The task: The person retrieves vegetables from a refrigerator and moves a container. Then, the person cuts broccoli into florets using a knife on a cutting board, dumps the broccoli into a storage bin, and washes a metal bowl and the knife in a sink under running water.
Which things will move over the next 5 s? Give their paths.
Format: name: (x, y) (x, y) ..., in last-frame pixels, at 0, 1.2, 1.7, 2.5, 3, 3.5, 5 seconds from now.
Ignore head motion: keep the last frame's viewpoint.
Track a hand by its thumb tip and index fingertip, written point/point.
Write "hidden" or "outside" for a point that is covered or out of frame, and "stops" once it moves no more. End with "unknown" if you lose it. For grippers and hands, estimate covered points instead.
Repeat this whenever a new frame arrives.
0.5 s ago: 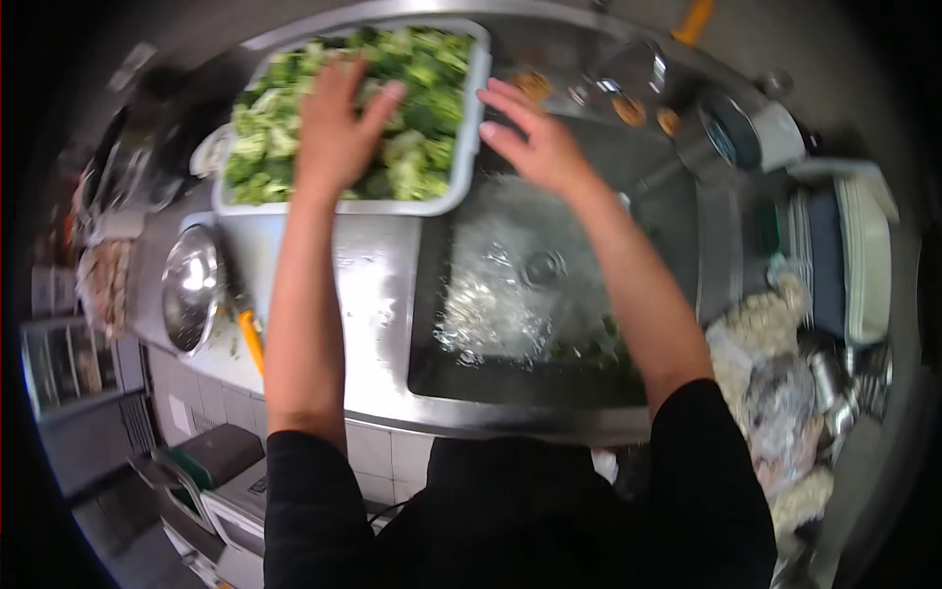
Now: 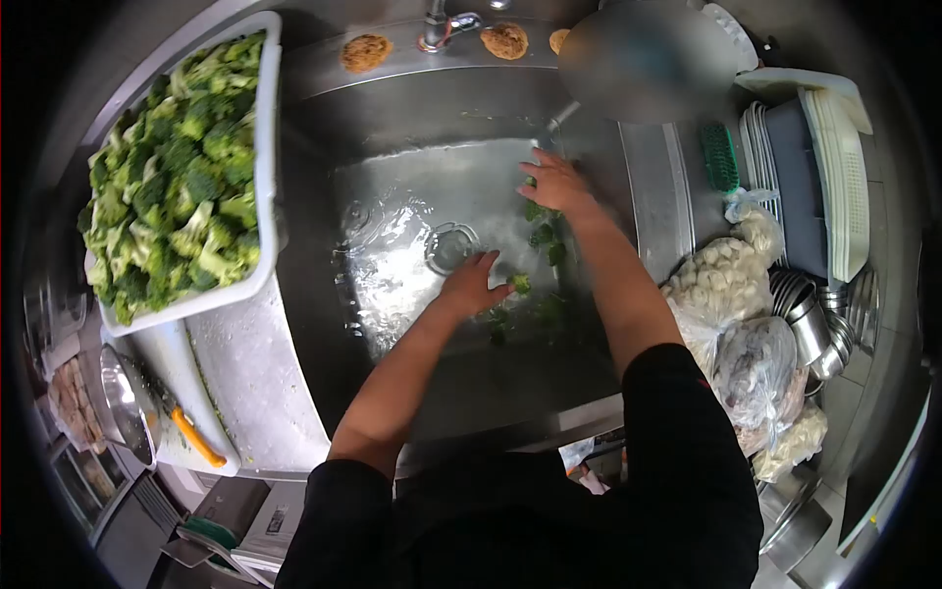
metal bowl: (128, 405) (128, 405) (128, 405) (128, 405) (109, 422) (447, 212) (479, 160)
handful of broccoli florets: (539, 265) (459, 370) (49, 273) hidden hidden hidden hidden
left hand: (512, 285)/(495, 246) (469, 369)/(472, 339) (83, 285)/(54, 219) (136, 488)/(139, 497) (134, 488)/(135, 480) (367, 251)/(374, 246) (406, 150)/(440, 146)
right hand: (525, 183)/(526, 161) (457, 302)/(458, 327) (44, 246)/(67, 189) (324, 175)/(333, 137) (473, 77)/(479, 55) (511, 145)/(511, 138) (572, 188)/(561, 173)

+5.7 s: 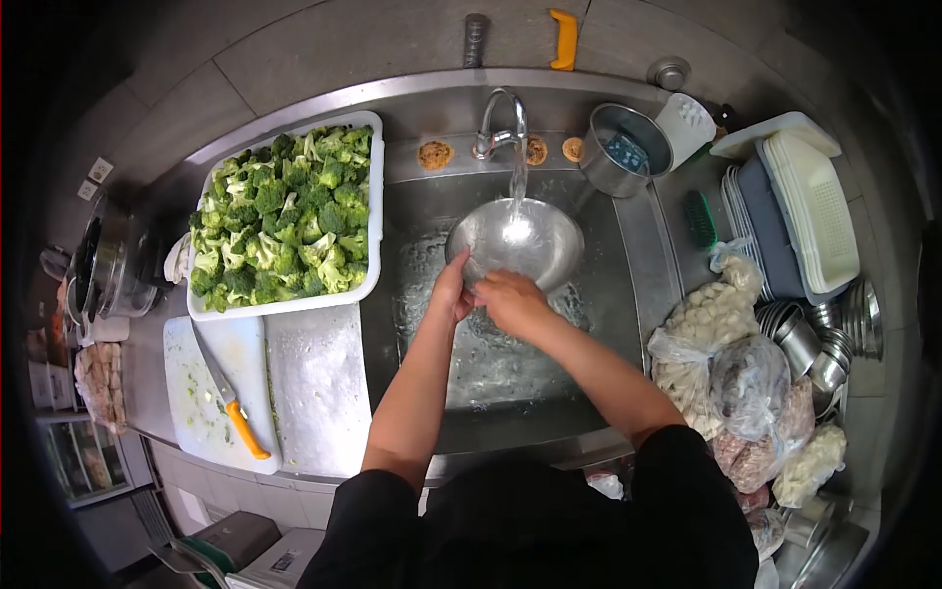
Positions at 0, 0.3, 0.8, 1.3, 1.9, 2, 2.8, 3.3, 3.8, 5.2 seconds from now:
metal bowl: (515, 247) (541, 265) (446, 265) (455, 298) (798, 206) (824, 195) (825, 225) stops
knife with orange handle: (230, 402) (230, 402) (230, 402) (230, 402) (230, 402) (230, 402) (230, 402) (230, 402) (230, 402) (507, 245)
round metal sink plug: (491, 320) (491, 320) (491, 320) (491, 320) (491, 320) (491, 320) (492, 315) (492, 313) (525, 146) (539, 144)
left hand: (460, 241)/(475, 251) (489, 251)/(490, 251) (416, 269)/(408, 236) (414, 330)/(425, 288) (492, 357)/(493, 338) (474, 354)/(474, 339) (360, 341)/(349, 322) (358, 336)/(346, 319) (351, 350)/(342, 331) (498, 246)/(479, 247)
right hand: (488, 295)/(481, 280) (534, 217)/(532, 215) (529, 156)/(531, 155) (532, 246)/(523, 219) (818, 273)/(811, 268) (830, 246)/(820, 239) (500, 311)/(501, 304) (486, 311)/(488, 301) (536, 147)/(542, 140) (618, 244)/(605, 240)

